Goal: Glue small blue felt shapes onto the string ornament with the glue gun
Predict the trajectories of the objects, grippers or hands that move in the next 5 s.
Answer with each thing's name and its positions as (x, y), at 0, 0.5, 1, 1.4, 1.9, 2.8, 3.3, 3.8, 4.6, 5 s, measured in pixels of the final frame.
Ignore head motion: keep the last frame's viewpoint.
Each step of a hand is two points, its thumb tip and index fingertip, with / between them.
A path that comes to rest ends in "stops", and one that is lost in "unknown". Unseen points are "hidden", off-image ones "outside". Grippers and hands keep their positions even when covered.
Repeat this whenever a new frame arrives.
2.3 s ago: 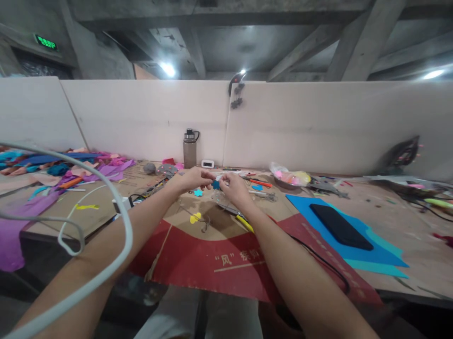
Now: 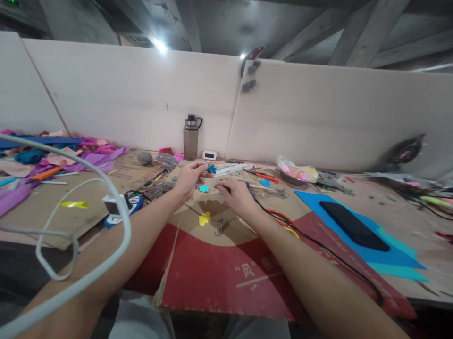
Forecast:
string ornament with blue felt shapes: (212, 169) (211, 168) (211, 168) (208, 166) (206, 166) (209, 167) (209, 167) (212, 171) (219, 176) (220, 176)
blue hot glue gun: (247, 185) (238, 185) (236, 173) (234, 160) (231, 163) (231, 165) (231, 165) hidden hidden (254, 189)
left hand: (211, 165)/(208, 166) (210, 163)/(207, 164) (208, 164)/(206, 163) (206, 162)/(204, 164) (204, 163)/(203, 163) (207, 164)/(205, 165) (207, 165)/(207, 166) (212, 168)/(210, 170) (218, 175)/(220, 173) (218, 175)/(219, 175)
right hand: (218, 186)/(215, 191) (242, 190)/(245, 193) unknown

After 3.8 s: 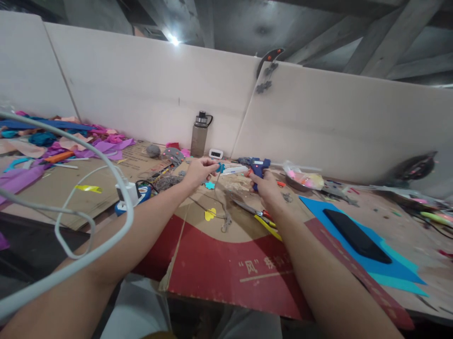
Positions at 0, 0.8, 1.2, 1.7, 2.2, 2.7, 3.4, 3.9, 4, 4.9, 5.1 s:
string ornament with blue felt shapes: (221, 168) (228, 173) (228, 173) (232, 175) (233, 175) (231, 176) (232, 173) (233, 174) (234, 174) (233, 179) (231, 178)
left hand: (221, 165)/(219, 167) (227, 172)/(228, 170) (226, 172)/(228, 172) (232, 174)/(232, 174) (230, 176)/(234, 177) (231, 171)/(231, 174) (233, 168)/(232, 171) (235, 169)/(233, 171) (236, 169)/(233, 171) (234, 174)/(232, 177) (232, 172)/(230, 176)

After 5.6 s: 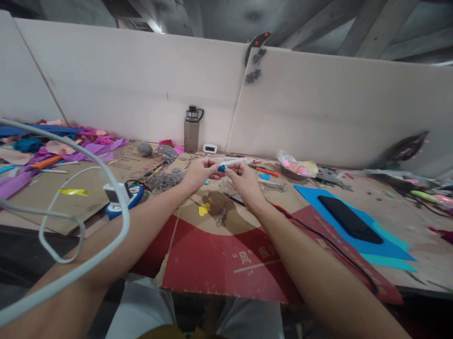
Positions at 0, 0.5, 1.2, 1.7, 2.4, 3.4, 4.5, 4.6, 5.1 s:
string ornament with blue felt shapes: (222, 169) (207, 154) (212, 159) (209, 162) (206, 158) stops
blue hot glue gun: hidden (248, 179) (243, 176) (254, 157) hidden (229, 158) stops
left hand: (222, 165)/(220, 167) (203, 153)/(203, 154) (208, 157)/(208, 158) (205, 160)/(205, 161) (203, 156)/(204, 157) (203, 153)/(202, 155) stops
right hand: (227, 169)/(228, 169) (211, 190)/(213, 196) (246, 183)/(246, 184) (247, 169)/(248, 164) unknown

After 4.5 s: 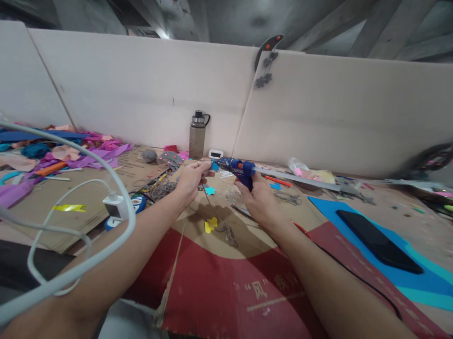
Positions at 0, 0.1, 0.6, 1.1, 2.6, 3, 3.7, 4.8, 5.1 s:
string ornament with blue felt shapes: (214, 167) (214, 167) (214, 167) (215, 168) (216, 168) (218, 168) (229, 173) (234, 174) (233, 175)
blue hot glue gun: (241, 169) (240, 170) (240, 170) (242, 169) (244, 168) (254, 165) hidden hidden hidden
left hand: (213, 162)/(211, 165) (213, 162)/(212, 165) (214, 162)/(211, 165) (214, 162)/(212, 166) (215, 162)/(212, 167) (215, 164)/(214, 168) (224, 171)/(224, 172) (235, 177)/(234, 175) (235, 175)/(231, 177)
right hand: (239, 181)/(238, 172) (239, 181)/(238, 172) (239, 182)/(238, 173) (240, 182)/(239, 172) (241, 181)/(241, 171) (247, 176)/(246, 171) (229, 181)/(237, 177) (237, 176)/(236, 179) (235, 178)/(234, 180)

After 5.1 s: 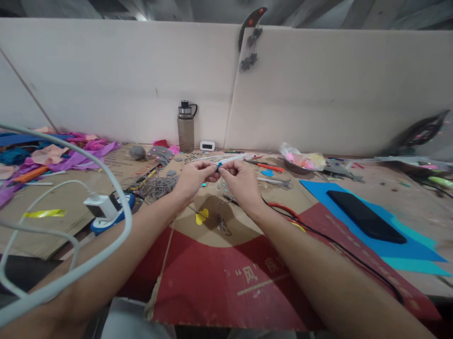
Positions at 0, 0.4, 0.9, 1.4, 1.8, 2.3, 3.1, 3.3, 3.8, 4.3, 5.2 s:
string ornament with blue felt shapes: (219, 166) (217, 169) (219, 172) (219, 173) (221, 175) (219, 179) (220, 180) (219, 181) (219, 181) (218, 182) (195, 162)
left hand: (220, 165)/(218, 168) (220, 165)/(215, 168) (222, 168)/(220, 171) (220, 170)/(218, 172) (219, 174)/(218, 174) (217, 176)/(216, 179) (219, 176)/(219, 178) (221, 177)/(219, 180) (220, 179)/(223, 178) (219, 179)/(218, 182) (196, 160)/(196, 160)
right hand: (221, 169)/(221, 171) (221, 170)/(222, 172) (223, 168)/(224, 172) (223, 170)/(224, 170) (225, 169)/(222, 171) (224, 172)/(223, 174) (225, 174)/(225, 178) (223, 174)/(224, 178) (224, 176)/(225, 180) (221, 176)/(221, 179) (221, 170)/(223, 177)

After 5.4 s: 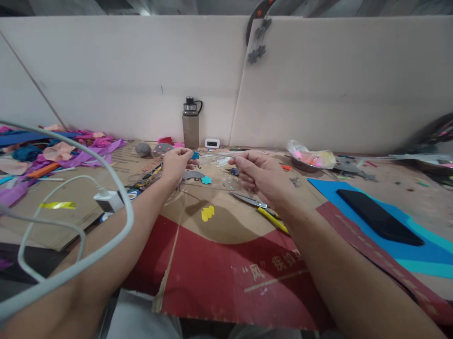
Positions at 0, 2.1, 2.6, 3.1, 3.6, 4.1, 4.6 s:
string ornament with blue felt shapes: (195, 156) (206, 150) stops
blue hot glue gun: (234, 171) (251, 142) (238, 148) stops
left hand: (195, 151)/(193, 153) (204, 150)/(204, 149) stops
right hand: (235, 157)/(231, 164) (246, 160)/(248, 146) (237, 162)/(238, 145) stops

